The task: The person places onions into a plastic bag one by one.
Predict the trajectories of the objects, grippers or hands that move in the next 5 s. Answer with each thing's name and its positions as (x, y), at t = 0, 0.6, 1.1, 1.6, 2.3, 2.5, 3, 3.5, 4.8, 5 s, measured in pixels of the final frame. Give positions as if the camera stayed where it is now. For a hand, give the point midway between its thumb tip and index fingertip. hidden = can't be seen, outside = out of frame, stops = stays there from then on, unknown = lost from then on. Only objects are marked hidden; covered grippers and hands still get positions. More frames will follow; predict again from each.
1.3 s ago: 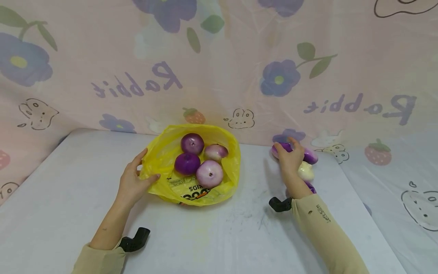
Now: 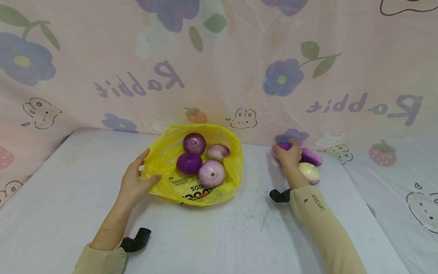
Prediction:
purple onion with pale underside: (283, 148) (277, 149) (274, 148) (273, 143) (268, 137) (265, 136) (255, 133) (244, 130) (216, 136) (212, 140)
right hand: (285, 143) (280, 147) (277, 144) (276, 140) (271, 134) (269, 134) (258, 131) (249, 129) (220, 135) (214, 139)

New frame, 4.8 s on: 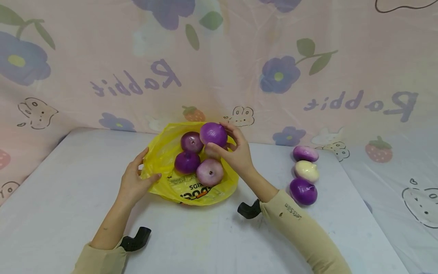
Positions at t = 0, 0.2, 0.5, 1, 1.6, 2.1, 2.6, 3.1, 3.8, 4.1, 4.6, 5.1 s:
purple onion with pale underside: (214, 135) (209, 139) (204, 143) (200, 144) (197, 144) stops
right hand: (218, 134) (211, 137) (204, 141) (202, 142) (214, 143) (226, 143) (244, 145) (262, 146) (288, 149) (297, 152) (307, 155) (311, 159)

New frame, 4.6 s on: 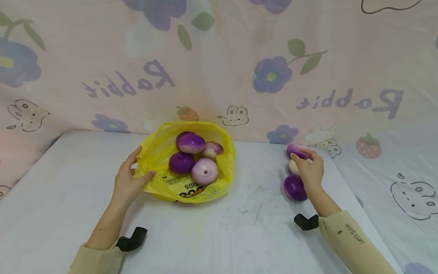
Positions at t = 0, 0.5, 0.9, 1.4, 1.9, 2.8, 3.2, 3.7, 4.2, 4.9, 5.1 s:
white onion: (294, 167) (294, 167) (299, 166) (299, 166) (299, 158) (271, 145) (257, 145) (236, 144) (212, 151) (185, 171) (183, 175)
right hand: (300, 152) (304, 156) (305, 161) (302, 163) (302, 153) (274, 141) (260, 140) (239, 142) (213, 150) (183, 171) (182, 174)

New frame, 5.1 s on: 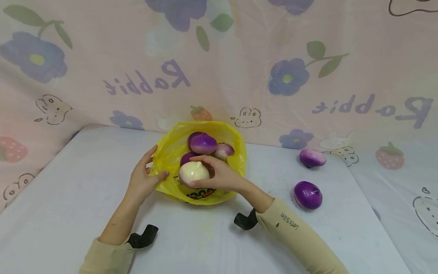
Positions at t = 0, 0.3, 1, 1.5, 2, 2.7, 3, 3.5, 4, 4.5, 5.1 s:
white onion: (194, 174) (193, 178) (196, 184) stops
right hand: (192, 173) (190, 177) (191, 179) (208, 170) (226, 166) (249, 163) (261, 165) (278, 167) (288, 167) (296, 171) (303, 183)

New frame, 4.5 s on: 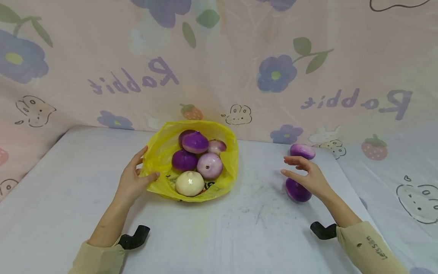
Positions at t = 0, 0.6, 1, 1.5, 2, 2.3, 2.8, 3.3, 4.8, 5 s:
round dark purple onion: (298, 190) (298, 190) (298, 190) (298, 186) (297, 185) (293, 183) (284, 178) (272, 171) (243, 159) (237, 159)
right hand: (287, 166) (294, 177) (296, 178) (297, 184) (295, 184) (291, 180) (281, 174) (270, 169) (241, 158) (235, 158)

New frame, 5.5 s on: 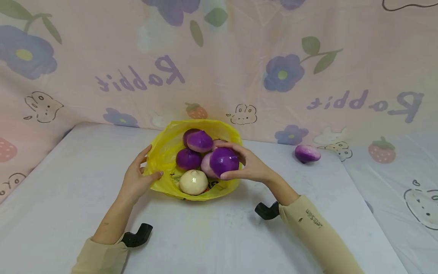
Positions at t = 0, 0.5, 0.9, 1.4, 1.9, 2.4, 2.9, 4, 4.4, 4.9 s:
round dark purple onion: (224, 162) (204, 160) (195, 160) (182, 159) (175, 163) (171, 158) (167, 168) stops
right hand: (220, 161) (200, 160) (190, 158) (180, 158) (176, 161) (172, 157) (175, 155) (211, 149) (239, 140) (261, 137)

